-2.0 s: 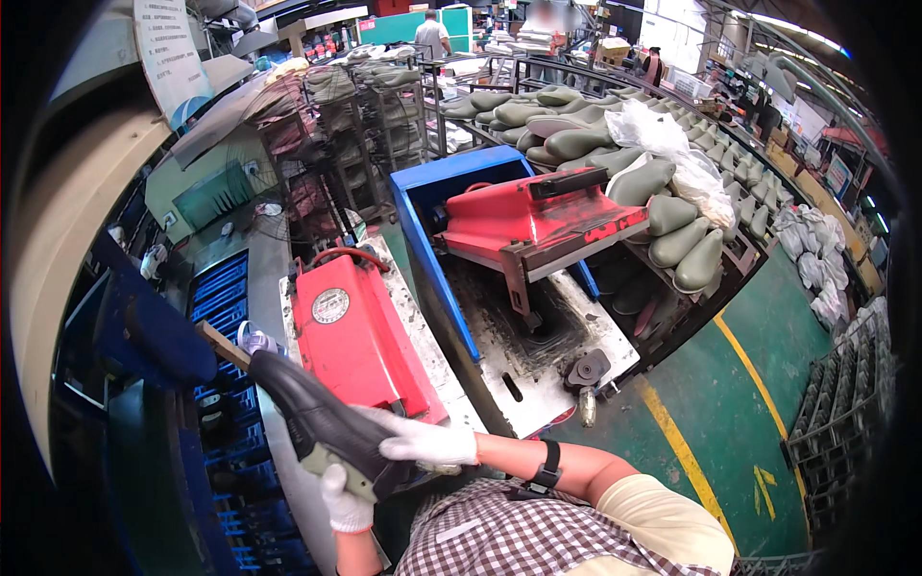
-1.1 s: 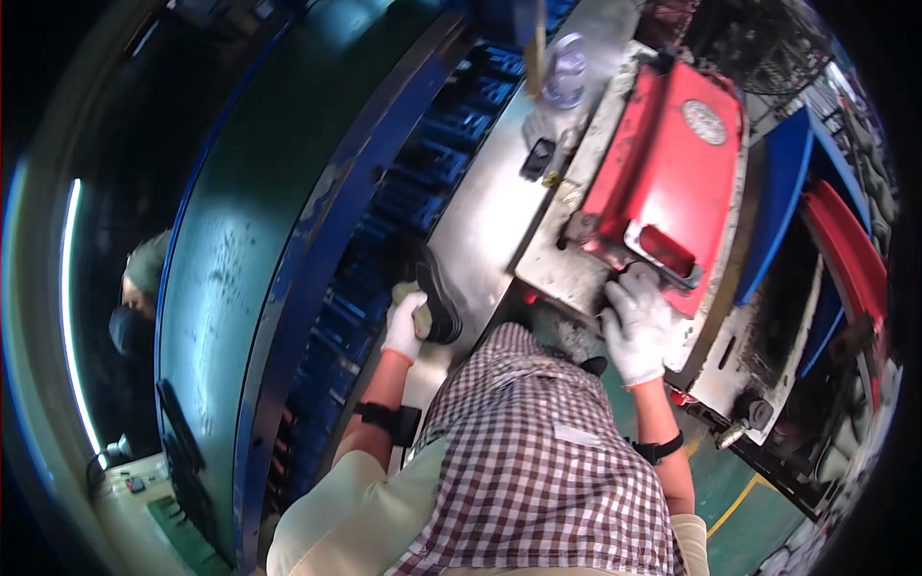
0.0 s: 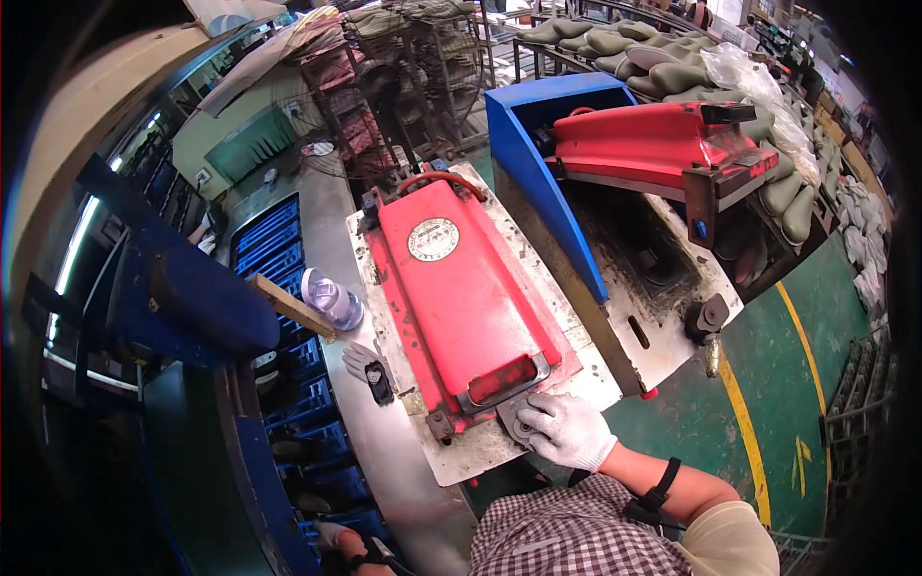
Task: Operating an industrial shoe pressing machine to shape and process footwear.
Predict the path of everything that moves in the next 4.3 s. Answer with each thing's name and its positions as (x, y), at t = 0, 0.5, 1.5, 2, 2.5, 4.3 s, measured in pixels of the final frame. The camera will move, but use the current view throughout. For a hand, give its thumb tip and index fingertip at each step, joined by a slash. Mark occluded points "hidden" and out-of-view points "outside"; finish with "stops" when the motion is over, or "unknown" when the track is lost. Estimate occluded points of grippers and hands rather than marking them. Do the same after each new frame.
left hand: (315, 498)/(318, 496) (327, 500)/(332, 499) (340, 497)/(348, 497) (347, 487)/(356, 488) (342, 527)/(352, 528) (705, 141)/(674, 84)
right hand: (535, 439)/(525, 415) (539, 436)/(529, 413) (540, 438)/(529, 414) (537, 439)/(527, 415) (541, 435)/(531, 412) (644, 253)/(644, 214)

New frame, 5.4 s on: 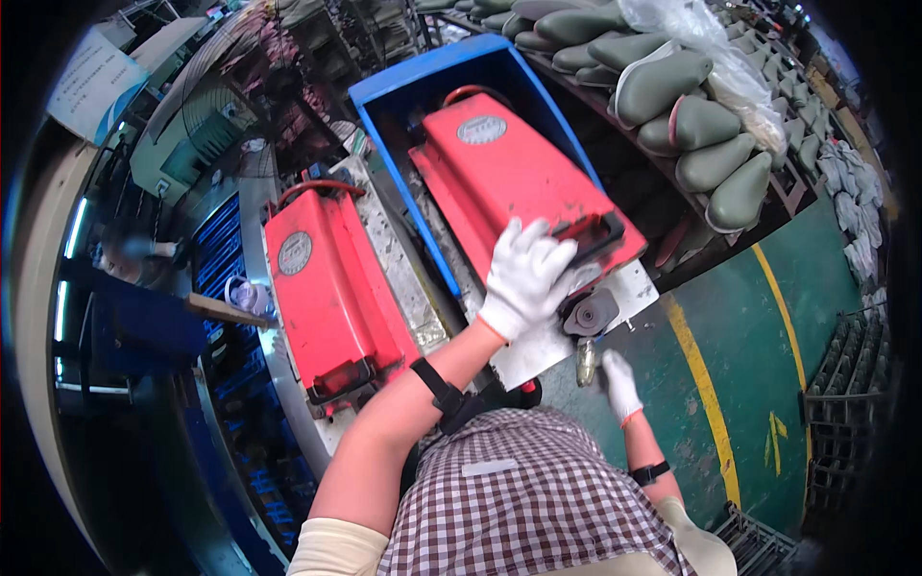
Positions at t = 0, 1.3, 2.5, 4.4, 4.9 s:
brass locking lever with dark cam: (586, 361) (613, 305) stops
left hand: (568, 274)/(572, 245) (361, 382)/(353, 365) (393, 377)/(374, 377) stops
right hand: (604, 351)/(598, 363) (611, 281)/(615, 278) stops

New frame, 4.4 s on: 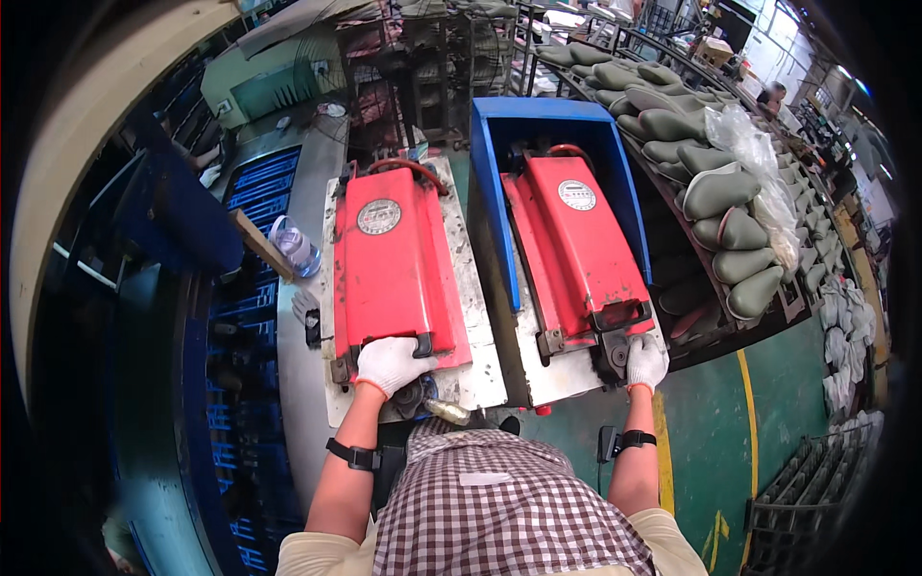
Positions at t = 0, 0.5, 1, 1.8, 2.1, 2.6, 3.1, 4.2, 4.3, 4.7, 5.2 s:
red press lid with grey round label: (392, 266) (392, 266) (392, 266) (392, 266) (392, 266) (392, 266) (392, 266) (391, 272) (390, 269) (377, 268) (322, 239)
brass locking lever with grey cam: (447, 412) (447, 412) (447, 412) (447, 412) (447, 412) (447, 412) (447, 412) (410, 438) (389, 425) (385, 434) (387, 433)
left hand: (436, 364)/(412, 359) (437, 363)/(413, 357) (435, 362)/(411, 359) (439, 360)/(410, 361) (439, 359)/(409, 361) (439, 358)/(411, 359) (435, 359)/(410, 355) (438, 354)/(418, 350) (437, 350)/(417, 346) (376, 290)/(385, 266) (355, 309)/(353, 274)
right hand: (639, 338)/(641, 339) (637, 338)/(641, 338) (636, 337)/(640, 338) (637, 337)/(639, 339) (636, 338)/(639, 338) (641, 336)/(644, 334) (466, 396)/(466, 386) (401, 418)/(397, 446) (388, 417)/(382, 442) (400, 427)/(407, 436) (385, 303)/(402, 263)

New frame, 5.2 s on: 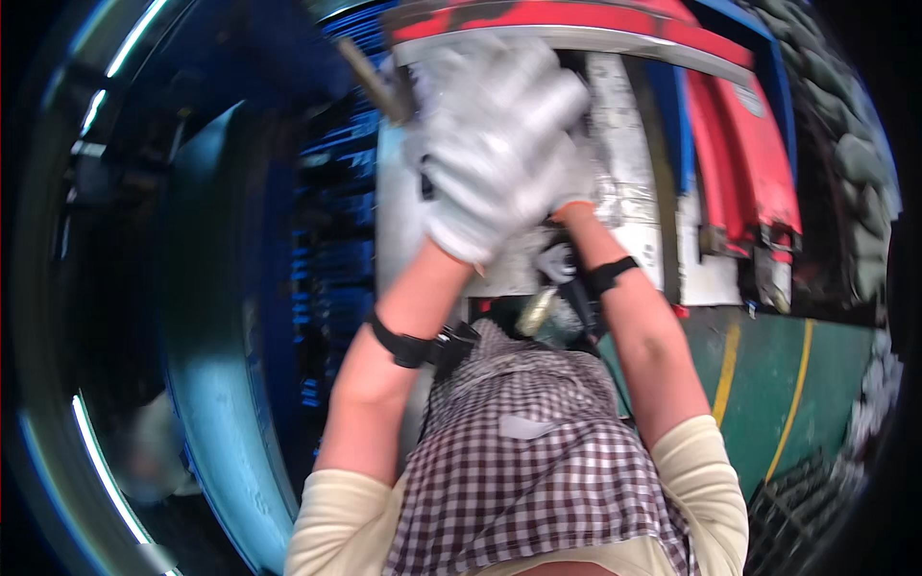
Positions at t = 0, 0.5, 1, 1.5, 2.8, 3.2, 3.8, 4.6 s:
red press lid with grey round label: (562, 22) (562, 22) (562, 22) (562, 22) (562, 22) (562, 22) (501, 64) (529, 129)
brass locking lever with grey cam: (537, 311) (537, 311) (537, 311) (537, 311) (537, 311) (537, 311) (537, 311) (517, 308)
black shoe on green last: hidden (439, 227) (350, 295) (322, 265) (322, 265) hidden hidden hidden
black shoe on green last: hidden hidden hidden hidden (398, 277) (528, 133) (534, 133) hidden
left hand: (552, 139)/(572, 88) (409, 248)/(438, 228) (339, 279)/(342, 280) (319, 273)/(313, 281) (405, 322)/(401, 288) (389, 165)/(321, 117) outside (572, 228)/(560, 216)
right hand: (524, 156)/(551, 113) (476, 252)/(474, 212) (548, 252)/(542, 238) (552, 251)/(544, 237) (482, 288)/(476, 252) (513, 156)/(535, 112) (524, 168)/(550, 132) (536, 315)/(524, 302)

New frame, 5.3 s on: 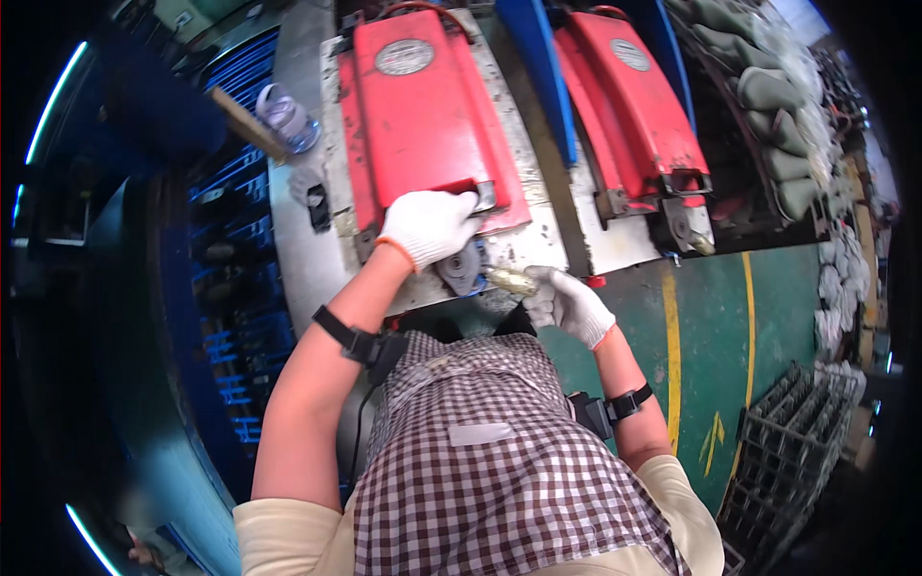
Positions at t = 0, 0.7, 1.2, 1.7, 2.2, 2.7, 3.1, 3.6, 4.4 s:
red press lid with grey round label: (425, 122) (406, 114) stops
red press lid with white round label: (634, 112) (634, 112) (621, 102) (608, 101) (682, 70) (650, 26) stops
brass locking lever with grey cam: (510, 281) (484, 305) (484, 305) (484, 305) (484, 305) (484, 305) (484, 305) (484, 305) (511, 267)
brass locking lever with dark cam: (702, 243) (699, 245) (688, 246) (662, 272) stops
black shoe on green last: hidden hidden hidden hidden (609, 140) (624, 153) (542, 208) (342, 285) (250, 309)
left hand: (478, 223)/(459, 212) (453, 188)/(446, 173) (667, 225)/(683, 192) (676, 212)/(694, 194) (748, 49)/(754, 25) (636, 38)/(588, 12) (584, 248)/(528, 194) (384, 359)/(327, 304) (236, 335)/(219, 342)
right hand: (553, 268)/(526, 271) (699, 230)/(698, 230) (687, 229)/(683, 234) (647, 295)/(648, 272) (607, 150)/(629, 112) (664, 147)/(641, 142) (631, 224)/(579, 197) (443, 302)/(418, 277) (508, 255)/(502, 245)

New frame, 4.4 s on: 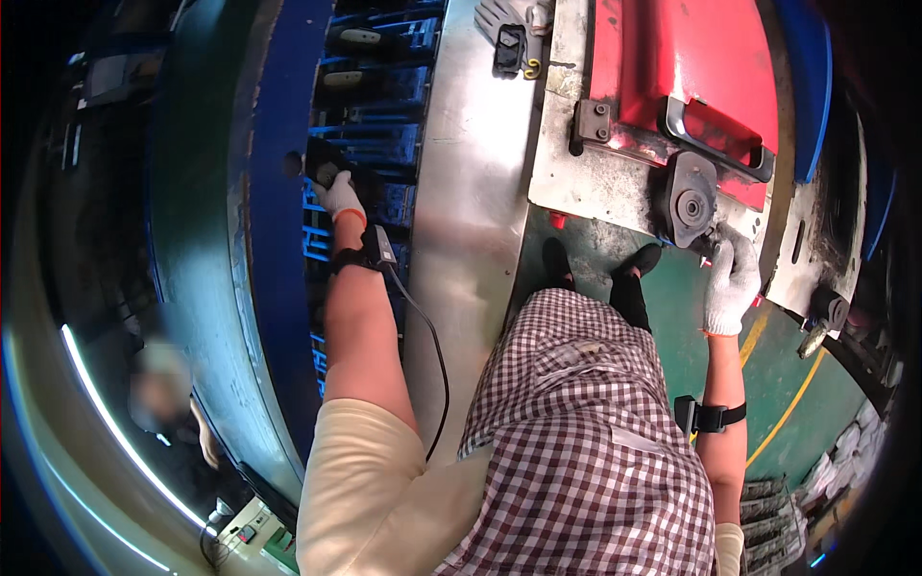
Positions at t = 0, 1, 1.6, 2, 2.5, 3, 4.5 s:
brass locking lever with grey cam: (712, 248) (720, 241) (727, 275) (733, 328) stops
brass locking lever with dark cam: (812, 341) (812, 341) (812, 341) (812, 341) (812, 341) (812, 341) (801, 320)
black shoe on green last: (340, 166) (327, 186) (327, 186) hidden hidden hidden hidden
black shoe on green last: hidden (324, 308) (493, 205) (794, 202) (819, 147) (810, 133) hidden
left hand: (317, 195)/(291, 198) (313, 303)/(325, 296) (494, 307)/(493, 253) (737, 261)/(747, 162) unknown
right hand: (717, 234)/(713, 218) (737, 238)/(730, 224) (688, 277)/(691, 227) (798, 279)/(797, 218) (809, 158)/(830, 139) (792, 150)/(817, 129) (797, 328)/(786, 317)

